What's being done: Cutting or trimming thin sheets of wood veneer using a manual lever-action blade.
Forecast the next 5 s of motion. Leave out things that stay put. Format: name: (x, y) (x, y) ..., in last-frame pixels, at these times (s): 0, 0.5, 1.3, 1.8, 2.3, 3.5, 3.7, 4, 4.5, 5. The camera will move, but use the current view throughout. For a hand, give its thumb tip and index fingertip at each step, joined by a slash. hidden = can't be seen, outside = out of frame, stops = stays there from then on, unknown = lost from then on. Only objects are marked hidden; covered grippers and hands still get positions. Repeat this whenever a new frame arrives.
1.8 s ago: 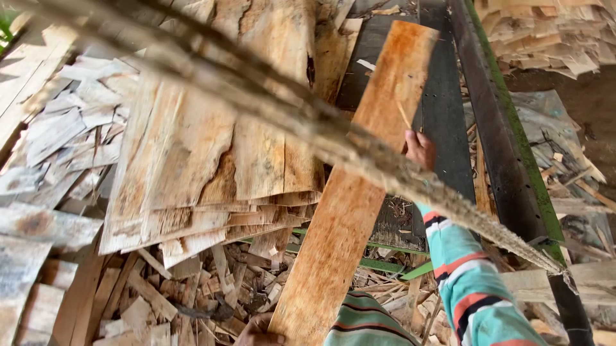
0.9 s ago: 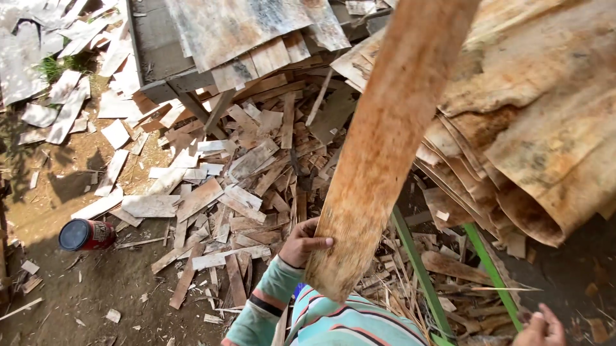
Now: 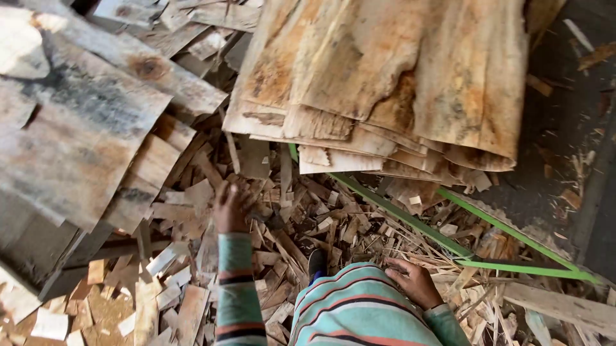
thin wood splinter: (462, 232) (445, 265) hidden hidden hidden hidden hidden hidden hidden hidden
tan veneer piece with a dark stain and split end: (361, 53) (361, 53) (361, 53) (386, 11) (402, 22) outside outside (402, 1) outside (383, 42)
left hand: (232, 186)/(225, 181) (378, 182)/(371, 171) (323, 100)/(299, 89) (314, 98)/(303, 94) (342, 109)/(339, 104) (387, 47)/(385, 41) (354, 72)/(345, 61) (323, 65)/(318, 68) (235, 51)/(236, 52) (342, 147)/(345, 148)
right hand: (389, 269)/(389, 260) (444, 271)/(439, 265) unknown

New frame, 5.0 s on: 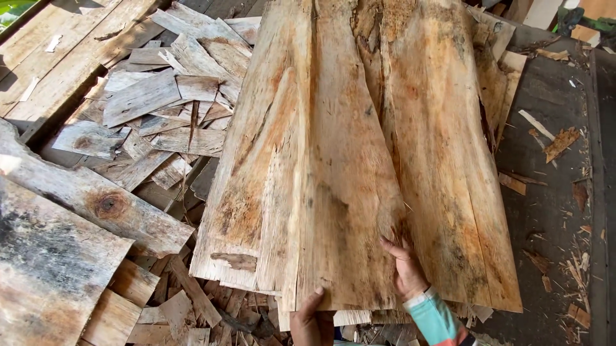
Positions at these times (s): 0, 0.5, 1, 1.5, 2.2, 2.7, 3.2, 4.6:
tan veneer piece with a dark stain and split end: (345, 159) (405, 228) outside outside outside outside outside outside
left hand: (314, 290)/(320, 283) outside/(361, 345) outside outside outside outside outside outside
right hand: (385, 237)/(392, 220) (476, 342)/(468, 321) outside outside outside outside outside outside

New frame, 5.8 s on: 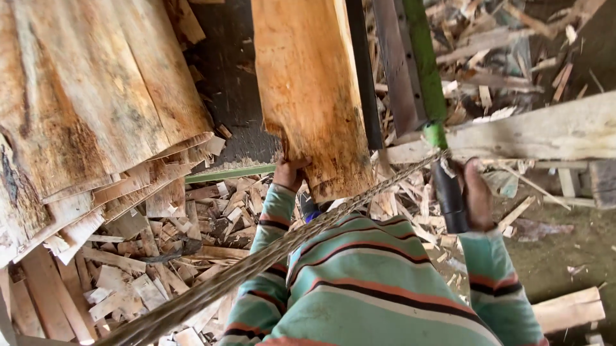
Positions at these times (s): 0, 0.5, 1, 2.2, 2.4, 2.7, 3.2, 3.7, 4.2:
tan veneer piece with a dark stain and split end: (313, 77) (309, 79) (293, 47) (312, 18) (307, 38) (316, 50) (322, 62) (323, 44) (328, 46)
green lever blade with black handle: (412, 62) (391, 15) (391, 15) (391, 15) (391, 15) (391, 15) outside outside (381, 3)
left hand: (310, 162)/(307, 158) (300, 171)/(302, 167) (281, 161)/(292, 157) (332, 157)/(336, 151) (310, 172)/(312, 164) (314, 184)/(313, 175) (326, 207)/(324, 194) (335, 179)/(336, 173) (328, 174)/(329, 171)
right hand: (452, 173)/(430, 169) (368, 181)/(368, 167) (371, 191)/(373, 190) (293, 189)/(300, 183) (317, 202)/(314, 174) (441, 174)/(450, 160) (447, 173)/(448, 162) (441, 173)/(440, 163) (436, 177)/(436, 164)

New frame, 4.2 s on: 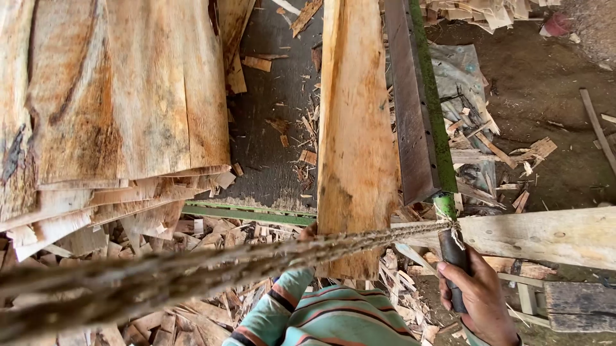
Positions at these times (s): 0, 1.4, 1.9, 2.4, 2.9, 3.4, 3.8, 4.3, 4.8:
tan veneer piece with a dark stain and split end: (358, 125) (359, 135) (357, 140) (352, 144) (357, 156) (346, 166) (341, 162) (358, 132) (351, 117)
green lever blade with black handle: (422, 115) (420, 117) (414, 123) (419, 121) (427, 129) (431, 127) (430, 126) (434, 119) (409, 116)
left hand: (331, 233)/(332, 231) (330, 252)/(332, 240) (333, 266)/(336, 250) (320, 268)/(323, 253) (314, 279)/(317, 269) (288, 288)/(291, 279) (295, 300)/(295, 288) (312, 283)/(315, 273) (332, 234)/(329, 222)
right hand: (441, 265)/(441, 252) (437, 269)/(442, 251) (423, 276)/(433, 254) (445, 285)/(455, 259) (441, 290)/(450, 266) (446, 283)/(453, 260) (448, 279)/(450, 256) (443, 271)/(447, 251) (440, 262)/(441, 243)

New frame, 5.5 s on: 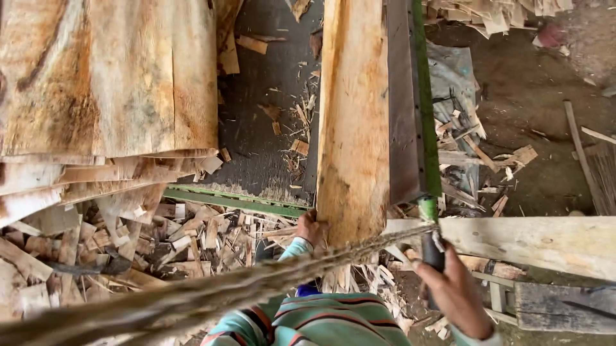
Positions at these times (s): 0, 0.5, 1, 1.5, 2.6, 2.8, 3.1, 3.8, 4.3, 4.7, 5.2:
tan veneer piece with a dark stain and split end: (353, 111) (366, 105) (358, 96) (351, 87) (348, 98) (350, 109) (350, 108) (348, 105) (337, 125) (341, 115) (312, 104)
green lever blade with black handle: (412, 115) (421, 113) (435, 119) (405, 110) (388, 117) (405, 117) (391, 130) (415, 122) stops
left hand: (326, 217)/(324, 207) (330, 219)/(332, 203) (316, 180)/(316, 169) (321, 161)/(318, 152) (322, 151)/(319, 144) (323, 152)/(321, 144) (328, 153)/(323, 148) (292, 217)/(299, 212) (306, 167)/(307, 166) (304, 160)/(306, 148) (280, 150)/(279, 143)
right hand: (416, 256)/(425, 244) (412, 266)/(422, 258) (422, 273)/(432, 258) (401, 254)/(411, 243) (394, 245)/(406, 233) (409, 250)/(419, 241) (367, 254)/(379, 242) (355, 267)/(357, 257) (333, 278)/(342, 260) (319, 277)/(330, 261) (289, 263)/(309, 247)

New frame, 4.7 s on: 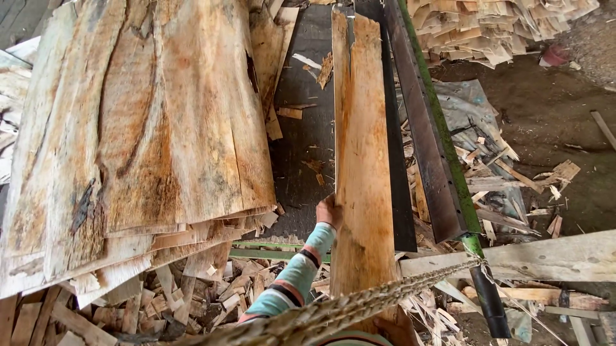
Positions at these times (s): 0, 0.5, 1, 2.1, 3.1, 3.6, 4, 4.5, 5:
tan veneer piece with a dark stain and split end: (363, 159) (335, 154) (339, 163) (232, 177) (247, 177) (247, 171) (249, 167) (229, 173) (234, 181)
green lever blade with black handle: (439, 154) (439, 154) (439, 154) (439, 154) (447, 148) (438, 167) (449, 163) (413, 160) (450, 156)
left hand: (337, 204)/(336, 193) (312, 198)/(309, 193) (319, 198)/(315, 190) (236, 225)/(245, 225) (282, 192)/(278, 192) (255, 188)/(252, 186) (256, 189)/(249, 188) (260, 193)/(252, 192) (254, 205)/(245, 199)
right hand: (377, 316)/(382, 297) (346, 306)/(360, 287) (365, 306)/(375, 282) (375, 309)/(365, 294) (474, 283)/(476, 263) (452, 290)/(465, 274) (486, 293)/(492, 274) (447, 281)/(454, 272) (504, 262)/(482, 263)

